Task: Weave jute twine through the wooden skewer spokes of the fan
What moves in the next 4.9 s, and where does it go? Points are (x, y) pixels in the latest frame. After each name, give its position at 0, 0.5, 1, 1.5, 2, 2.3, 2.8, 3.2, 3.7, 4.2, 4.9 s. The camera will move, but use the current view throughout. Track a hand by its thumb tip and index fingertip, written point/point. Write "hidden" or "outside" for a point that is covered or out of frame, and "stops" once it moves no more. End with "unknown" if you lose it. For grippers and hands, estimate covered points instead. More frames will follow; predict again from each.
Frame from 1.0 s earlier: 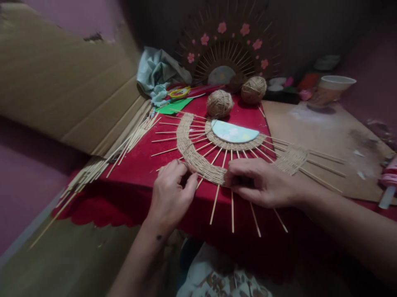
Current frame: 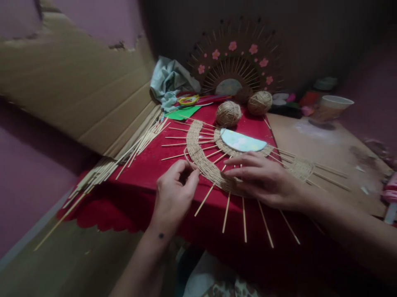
woven fan with skewer spokes: (241, 163) (238, 163) (238, 162) (238, 162) (239, 165) (239, 165) (239, 164) (240, 165) (240, 165) (235, 162) (231, 159)
strand of jute twine: (192, 164) (191, 164) (183, 168) (181, 184) (178, 187) (178, 185) (177, 189) (179, 181) (192, 160) (188, 135) (209, 129)
left hand: (197, 172)/(197, 175) (194, 169)/(194, 171) (182, 169)/(180, 172) (174, 186)/(176, 190) (172, 190)/(174, 194) (172, 189)/(174, 192) (169, 193)/(172, 196) (174, 183)/(178, 187) (188, 159)/(189, 162) (183, 139)/(187, 140) (205, 127)/(201, 131)
right hand: (240, 182)/(225, 179) (214, 185)/(212, 186) (210, 190)/(206, 195) (212, 190)/(209, 190) (201, 176)/(201, 178) (197, 175)/(201, 178) (198, 174)/(200, 178) (197, 174)/(200, 178) (206, 168)/(204, 172) unknown

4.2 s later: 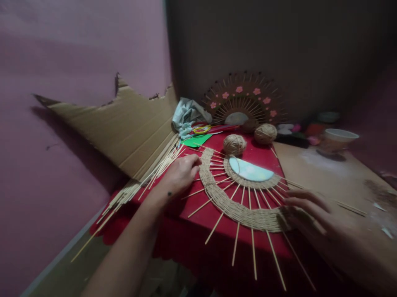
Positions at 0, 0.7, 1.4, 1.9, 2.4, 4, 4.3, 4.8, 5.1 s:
woven fan with skewer spokes: (245, 191) (240, 187) stops
ball of jute twine: (234, 145) (234, 145) (231, 141) (228, 122) (232, 141) stops
ball of jute twine: (265, 134) (265, 134) (265, 134) (265, 134) (265, 134) hidden (250, 132) stops
strand of jute twine: (202, 163) (219, 157) (228, 153) (225, 145) (233, 142) (234, 149) (233, 145) (222, 151) (219, 148)
left hand: (198, 166)/(201, 167) (217, 155)/(213, 158) (224, 156)/(230, 155) (227, 144)/(231, 144) (233, 147)/(235, 147) (230, 153)/(233, 154) (228, 152)/(230, 150) (225, 150)/(226, 142) (223, 148)/(224, 141)

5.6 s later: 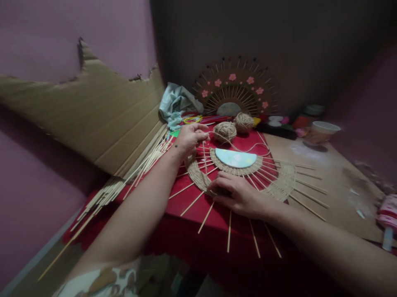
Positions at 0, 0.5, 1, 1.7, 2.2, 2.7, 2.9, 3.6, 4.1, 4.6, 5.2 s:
strand of jute twine: (207, 137) (183, 145) (192, 174) (194, 178) (179, 180) (168, 196) (168, 198) (169, 187) (190, 165) (184, 160) (175, 147)
left hand: (210, 136)/(209, 130) (185, 146)/(187, 140) (193, 185)/(192, 190) (195, 185)/(194, 187) (176, 188)/(175, 192) (162, 200)/(167, 208) (162, 201)/(168, 205) (164, 193)/(169, 193) (190, 175)/(186, 176) (182, 160)/(187, 159) (175, 148)/(179, 142)
right hand: (215, 197)/(210, 194) (214, 196)/(203, 191) (213, 197)/(202, 193) (205, 194)/(196, 195) (201, 191)/(189, 191) (201, 193)/(193, 200) (199, 189)/(193, 194) (189, 184)/(191, 187) (200, 193)/(201, 197) (203, 197)/(195, 197) (202, 197)/(190, 196)

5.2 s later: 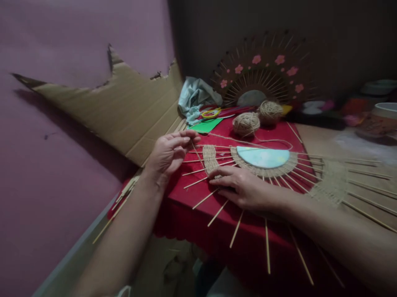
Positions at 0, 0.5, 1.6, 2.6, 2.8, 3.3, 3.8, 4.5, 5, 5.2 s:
strand of jute twine: (192, 140) (193, 129) (202, 173) (185, 172) (183, 174) (182, 173) (202, 150) (188, 153) stops
left hand: (192, 141)/(196, 135) (194, 107)/(198, 93) (201, 174)/(201, 177) (185, 171)/(184, 173) (182, 173)/(182, 175) (180, 172)/(180, 175) (201, 153)/(198, 155) (187, 153)/(187, 154) (189, 153)/(189, 155) (188, 155)/(188, 158)
right hand: (219, 191)/(207, 189) (219, 191)/(208, 189) (219, 191)/(204, 187) (199, 171)/(199, 172) (200, 168)/(200, 170) (203, 168)/(199, 168) (208, 158)/(204, 161) (202, 165)/(198, 161) (201, 168)/(197, 166) (204, 170)/(199, 166)

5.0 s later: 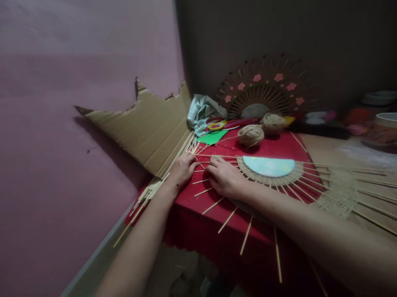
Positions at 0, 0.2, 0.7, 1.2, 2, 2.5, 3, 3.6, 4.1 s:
woven fan with skewer spokes: (267, 188) (269, 189) (275, 191) (275, 189) (276, 194) (278, 194) (277, 194) (273, 190) (275, 190)
strand of jute twine: (198, 162) (198, 163) (200, 167) (198, 164) (200, 160) (213, 150) (213, 153) stops
left hand: (198, 162)/(198, 165) (198, 164)/(197, 167) (200, 167)/(199, 170) (197, 165)/(199, 166) (198, 160)/(200, 156) (212, 153)/(215, 154) stops
right hand: (210, 177)/(207, 174) (213, 179)/(208, 175) (224, 175)/(213, 167) (212, 161)/(210, 164) (213, 167)/(210, 168) (216, 164)/(211, 163) (213, 170)/(214, 164) (212, 200)/(212, 169) (228, 198)/(226, 167)

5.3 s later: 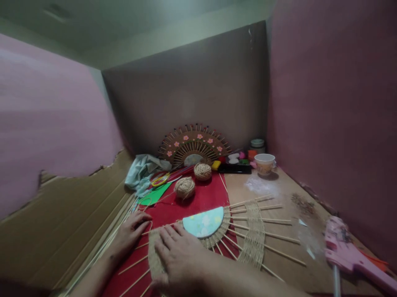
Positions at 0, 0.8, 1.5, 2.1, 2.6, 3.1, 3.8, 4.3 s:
left hand: (151, 221)/(152, 221) (151, 220)/(152, 221) (151, 221)/(153, 221) (152, 220)/(155, 220) (146, 231)/(152, 229) (152, 230)/(152, 232) (154, 230)/(155, 232) (155, 228)/(157, 230)
right hand: (145, 289)/(154, 240) (147, 294)/(154, 244) (148, 293)/(154, 246) (149, 294)/(154, 246) (149, 292)/(154, 246) (149, 292)/(154, 246) (149, 288)/(154, 244) (178, 209)/(178, 197)

